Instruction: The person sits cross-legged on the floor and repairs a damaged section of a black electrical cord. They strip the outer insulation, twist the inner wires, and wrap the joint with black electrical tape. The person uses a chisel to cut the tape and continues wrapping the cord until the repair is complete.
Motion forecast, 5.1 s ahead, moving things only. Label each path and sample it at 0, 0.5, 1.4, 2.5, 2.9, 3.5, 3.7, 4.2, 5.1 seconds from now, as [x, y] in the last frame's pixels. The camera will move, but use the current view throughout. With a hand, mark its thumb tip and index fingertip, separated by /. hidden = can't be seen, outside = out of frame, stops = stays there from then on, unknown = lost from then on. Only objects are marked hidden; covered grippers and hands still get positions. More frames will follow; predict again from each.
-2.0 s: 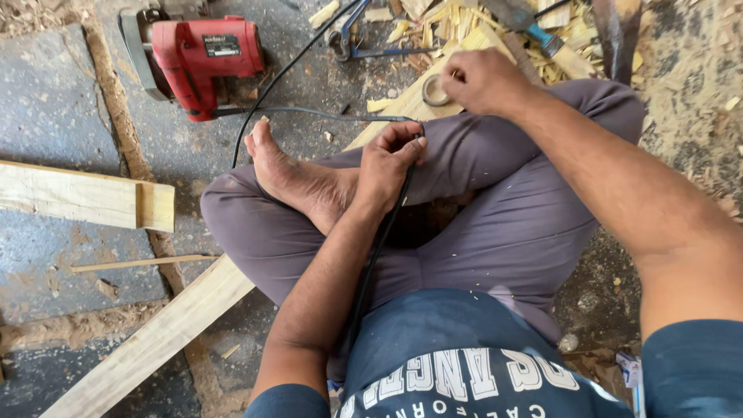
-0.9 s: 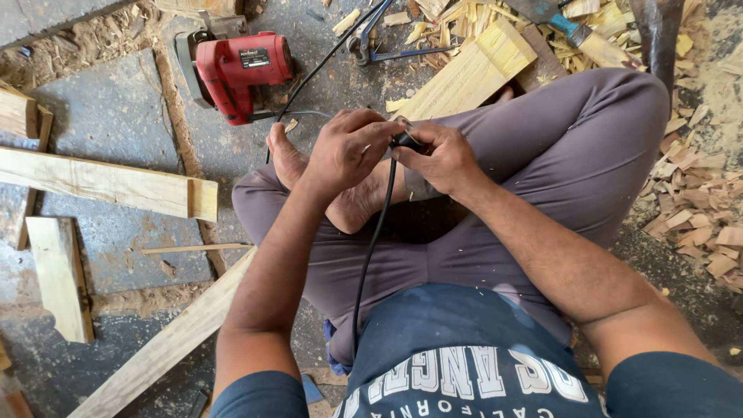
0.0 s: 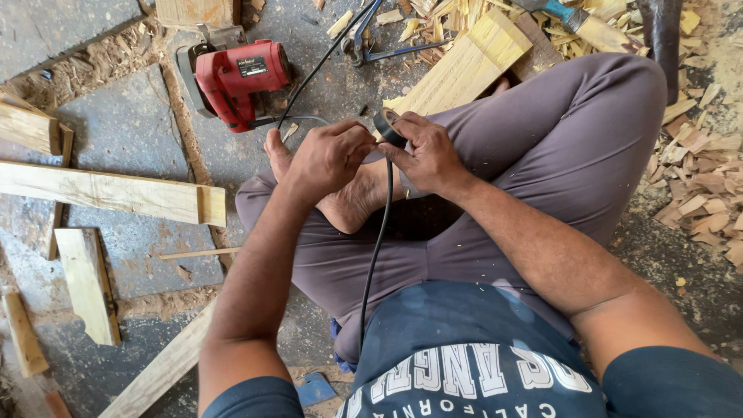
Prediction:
black electrical cord: [388, 160] [397, 156] [411, 149] [398, 142] [401, 142] [406, 145] [406, 145] [407, 146] [414, 148]
roll of black electrical tape: [390, 128] [404, 124] [420, 117] [418, 143] [429, 129] [403, 134] [406, 136] [414, 142] [421, 147]
left hand: [370, 151]/[368, 144] [363, 138]/[356, 124] [392, 141]/[388, 125] [413, 151]/[410, 118] [418, 153]/[415, 122] [426, 151]/[427, 138] [427, 152]/[428, 139] [432, 156]/[431, 149] [438, 163]/[431, 162]
right hand: [378, 149]/[384, 131] [393, 143]/[398, 143] [408, 128]/[410, 132] [434, 152]/[422, 151] [429, 121]/[424, 102] [416, 140]/[407, 124] [422, 145]/[410, 130] [436, 146]/[425, 138] [434, 154]/[430, 139]

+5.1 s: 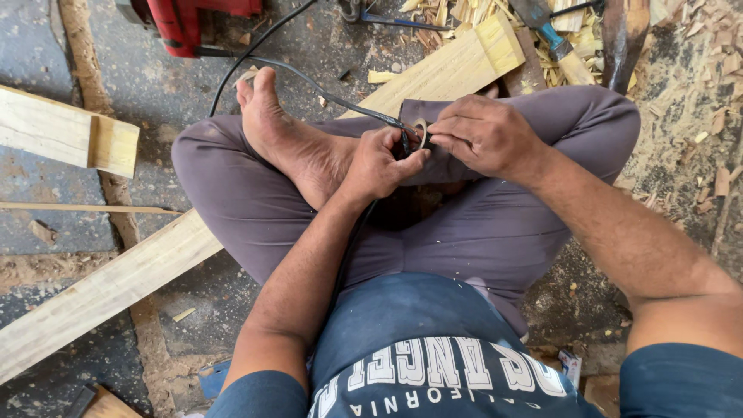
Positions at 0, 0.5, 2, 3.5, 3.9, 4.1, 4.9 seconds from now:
roll of black electrical tape: [421, 134] [425, 133] [419, 132] [426, 120] [413, 116] [411, 117] [403, 122]
left hand: [426, 153]/[417, 151] [425, 154]/[418, 147] [420, 140]/[425, 146] [414, 137]/[418, 147] [408, 141]/[406, 144] [407, 145]/[407, 142] [401, 147]/[396, 146]
right hand: [434, 144]/[433, 128] [438, 113]/[437, 122] [432, 147]/[409, 112] [424, 142]/[424, 123] [415, 138]/[417, 126] [416, 142]/[418, 127] [408, 144]/[413, 138]

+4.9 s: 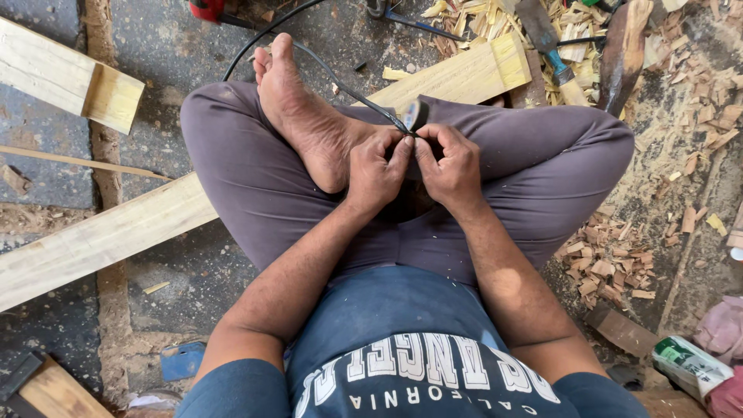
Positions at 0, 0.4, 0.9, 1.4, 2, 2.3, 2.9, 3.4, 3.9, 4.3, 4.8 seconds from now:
black electrical cord: [407, 131] [408, 131] [408, 128] [408, 124] [412, 118] [404, 137] [379, 140] [386, 123] [421, 45] [410, 63] [404, 72]
roll of black electrical tape: [416, 115] [418, 113] [406, 114] [412, 116] [425, 106] [411, 121] [396, 124] [412, 119] [496, 43] [499, 59] [507, 67]
left hand: [409, 140]/[404, 138] [405, 136]/[401, 133] [407, 134]/[406, 134] [411, 134]/[410, 131] [410, 128]/[412, 117] [396, 146]/[395, 132] [382, 149]/[388, 148] [389, 128]/[392, 134] [466, 45]/[457, 56] [449, 63]/[442, 70] [447, 70]/[437, 74]
right hand: [418, 138]/[423, 132] [420, 135]/[428, 131] [419, 134]/[427, 130] [421, 135]/[426, 118] [421, 129]/[429, 126] [412, 145]/[423, 144] [394, 163]/[392, 144] [403, 131]/[433, 87] [480, 50]/[490, 26] [489, 65]/[501, 49] [496, 70]/[514, 76]

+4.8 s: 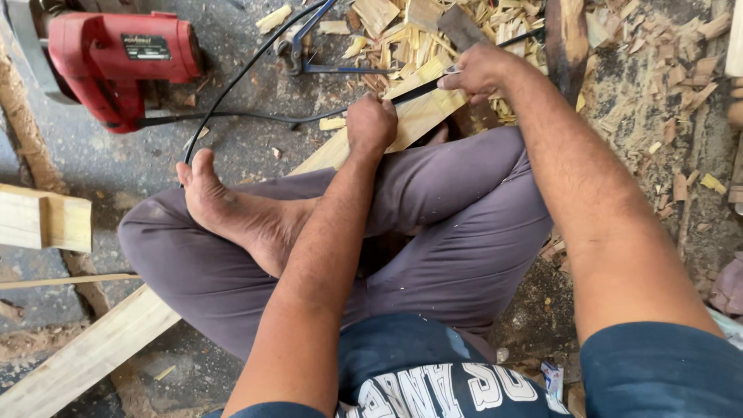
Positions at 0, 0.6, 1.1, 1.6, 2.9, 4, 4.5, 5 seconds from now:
roll of black electrical tape: [453, 74] [450, 57] [460, 74] [473, 98] stops
wooden-handled chisel with blue collar: [462, 28] [462, 28] [462, 28] [484, 48] [489, 63] [503, 54] [468, 61] [467, 68]
left hand: [387, 99]/[381, 103] [381, 108]/[375, 112] [375, 109]/[366, 115] [378, 108]/[372, 112] [387, 103]/[380, 104] [386, 97]/[382, 101] [382, 97]/[374, 102] [380, 98]/[375, 105]
right hand: [438, 86]/[460, 85] [429, 81]/[453, 48] [420, 68]/[443, 20] [499, 68]/[499, 28] [460, 61]/[463, 63] [465, 68]/[461, 48] [428, 75]/[425, 57] [428, 82]/[424, 65]

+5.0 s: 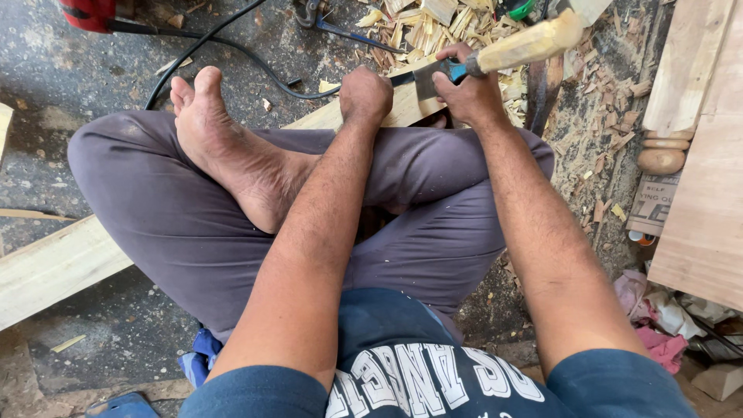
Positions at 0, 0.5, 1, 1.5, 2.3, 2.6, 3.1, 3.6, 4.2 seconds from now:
black electrical cord: [339, 89] [321, 101] [364, 105] [368, 107] [376, 97] [380, 106] [378, 122] [371, 117] [378, 122]
wooden-handled chisel with blue collar: [474, 65] [464, 57] [502, 20] [482, 56] stops
strip of black tape: hidden [381, 86] [378, 72] [383, 76] [366, 86] [376, 96] [379, 113] [380, 106] [378, 113]
left hand: [380, 78]/[371, 84] [364, 81]/[353, 84] [356, 85]/[357, 96] [357, 84]/[361, 99] [368, 94]/[370, 84] [371, 98]/[374, 87] [344, 128]/[338, 115] [350, 107]/[364, 102] [361, 104]/[373, 104]
right hand: [435, 70]/[434, 53] [429, 62]/[425, 45] [500, 34]/[524, 18] [375, 111]/[388, 96] [379, 104]/[385, 95] [387, 100]/[387, 99] [395, 110]/[395, 123] [386, 110]/[390, 122] [392, 111]/[385, 121]

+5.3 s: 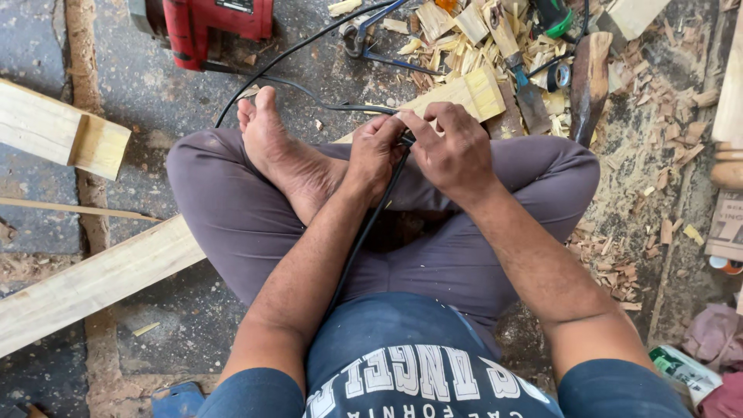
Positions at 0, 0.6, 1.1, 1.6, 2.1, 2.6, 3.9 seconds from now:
black electrical cord: [406, 139] [408, 124] [400, 123] [399, 128] [400, 134] [403, 141] [400, 158]
strip of black tape: [407, 136] [432, 105] [424, 101] [401, 108] [410, 115] [404, 139] [402, 153]
left hand: [399, 114]/[407, 118] [410, 124]/[409, 116] [412, 125]/[410, 132] [403, 128]/[405, 136] [398, 130]/[399, 141] [397, 144]/[397, 144] [397, 158]/[395, 158]
right hand: [418, 136]/[408, 115] [431, 97]/[442, 118] [419, 101]/[430, 111] [399, 106]/[409, 120] [409, 140]/[414, 127] [411, 141]/[408, 141] [411, 147]/[410, 152]

